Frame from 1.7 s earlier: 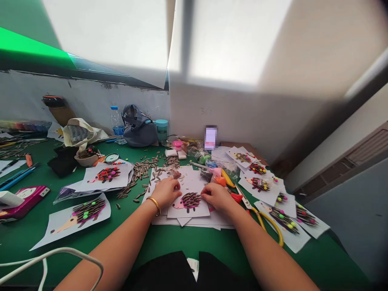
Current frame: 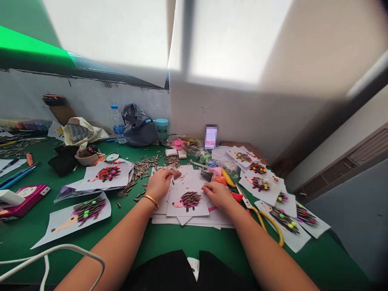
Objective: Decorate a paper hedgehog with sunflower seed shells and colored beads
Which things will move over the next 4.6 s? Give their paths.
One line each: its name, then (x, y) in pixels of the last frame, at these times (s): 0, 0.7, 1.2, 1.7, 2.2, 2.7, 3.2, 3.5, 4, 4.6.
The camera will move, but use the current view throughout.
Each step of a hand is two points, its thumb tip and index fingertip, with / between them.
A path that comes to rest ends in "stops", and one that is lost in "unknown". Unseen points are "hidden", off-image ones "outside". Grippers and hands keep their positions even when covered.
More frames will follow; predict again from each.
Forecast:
sunflower seed shell: (172, 174) (177, 172) (189, 179) (197, 188) (203, 190) (201, 197) (200, 198) stops
left hand: (171, 176)/(173, 176) (179, 179)/(180, 182) (188, 180)/(193, 175) (197, 188)/(193, 188) (182, 185)/(184, 185) (181, 185)/(183, 186) (181, 186)/(183, 186) (181, 185)/(183, 187) (181, 185)/(183, 186) (164, 168)/(164, 168)
right hand: (204, 188)/(202, 190) (203, 188)/(200, 189) (199, 189)/(195, 183) (199, 188)/(198, 189) (207, 191)/(206, 192) (204, 198)/(204, 199) (203, 198)/(202, 199) stops

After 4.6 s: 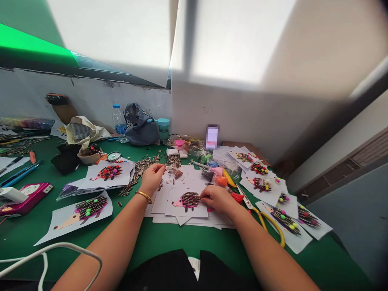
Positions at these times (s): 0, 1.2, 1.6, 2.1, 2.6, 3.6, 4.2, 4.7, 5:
sunflower seed shell: (166, 167) (176, 173) (182, 173) (196, 182) (194, 183) (193, 183) (194, 183) (196, 182) (198, 183)
left hand: (165, 167)/(165, 168) (174, 181)/(176, 181) (181, 180)/(184, 180) (195, 182)/(194, 187) (191, 185)/(192, 190) (191, 184)/(191, 191) (192, 185)/(192, 189) (192, 185)/(192, 188) (189, 182)/(188, 187)
right hand: (202, 200)/(200, 200) (202, 193)/(201, 195) (200, 187)/(197, 186) (198, 184)/(195, 183) (195, 186)/(191, 185) (195, 186)/(190, 185) (196, 184)/(191, 183) (201, 184)/(196, 182) (201, 184)/(198, 184)

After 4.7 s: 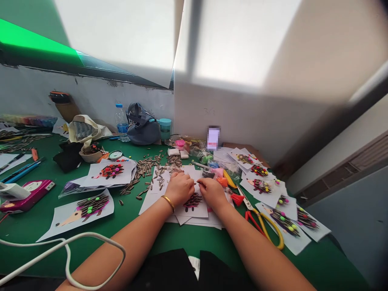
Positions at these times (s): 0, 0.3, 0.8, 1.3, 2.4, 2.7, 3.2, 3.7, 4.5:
small bag of orange clay: (223, 183) (223, 183) (223, 183) (223, 183) (223, 183) (223, 183) (223, 183) (219, 175) (200, 187)
sunflower seed shell: (196, 183) (199, 183) (197, 184) (196, 186) (200, 201) (200, 201) (199, 201) hidden hidden
left hand: (193, 185)/(193, 188) (190, 182)/(189, 187) (197, 184)/(197, 184) (198, 185)/(195, 171) (184, 184)/(186, 185) (184, 185)/(186, 186) (184, 185)/(185, 186) (185, 181)/(187, 181) (198, 187)/(197, 185)
right hand: (201, 184)/(197, 182) (201, 184)/(199, 184) (198, 185)/(196, 185) (198, 186)/(195, 186) (204, 202)/(204, 204) (203, 203)/(203, 205) (206, 195)/(206, 196) (219, 178)/(218, 172) (202, 188)/(198, 186)

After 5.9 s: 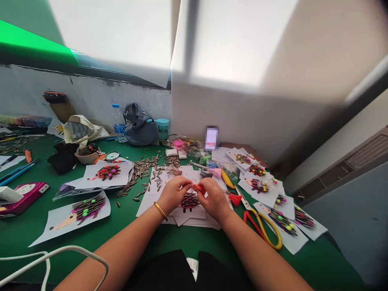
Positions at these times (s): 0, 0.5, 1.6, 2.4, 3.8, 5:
small bag of orange clay: (199, 188) (200, 185) (212, 180) (213, 178) (213, 178) hidden
left hand: (191, 185)/(193, 186) (188, 182)/(192, 179) (192, 184)/(189, 187) (173, 164)/(201, 170) (159, 174)/(158, 174) (158, 175)/(159, 175)
right hand: (201, 190)/(199, 189) (201, 187)/(200, 185) (213, 181)/(209, 170) (182, 214)/(183, 180) (124, 166)/(127, 167) (155, 160)/(150, 162)

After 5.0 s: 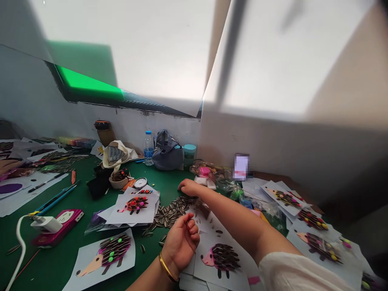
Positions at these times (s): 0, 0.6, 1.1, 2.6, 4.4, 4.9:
hedgehog card with red and orange beads: (135, 205) (138, 202) (167, 178) hidden hidden hidden
pink-faced hedgehog card with multicolored beads: hidden hidden (140, 202) (167, 180) (171, 183) (171, 183)
left hand: (190, 214)/(191, 215) (191, 217)/(190, 218) (191, 216)/(191, 217) (191, 217)/(192, 218) (208, 225)/(209, 226) (210, 234)/(210, 225)
right hand: (182, 188)/(176, 189) (157, 191)/(155, 191) (181, 175)/(178, 173) (182, 185)/(181, 182) unknown

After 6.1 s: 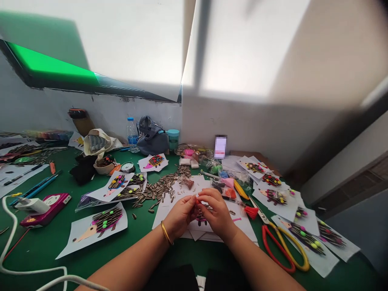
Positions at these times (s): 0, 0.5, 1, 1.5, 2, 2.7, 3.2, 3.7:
small orange clay bead: (197, 198) (200, 196) (202, 202) (203, 202) (214, 196) (201, 203) stops
left hand: (197, 197)/(199, 202) (199, 198)/(202, 198) (202, 201)/(204, 209) (203, 203)/(203, 208) (195, 193)/(199, 200) (190, 205)/(198, 203) (190, 206)/(198, 205) (190, 206)/(198, 206)
right hand: (201, 204)/(196, 199) (203, 202)/(199, 195) (205, 206)/(203, 203) (204, 208)/(202, 203) (214, 197)/(212, 194) (203, 203)/(201, 202) stops

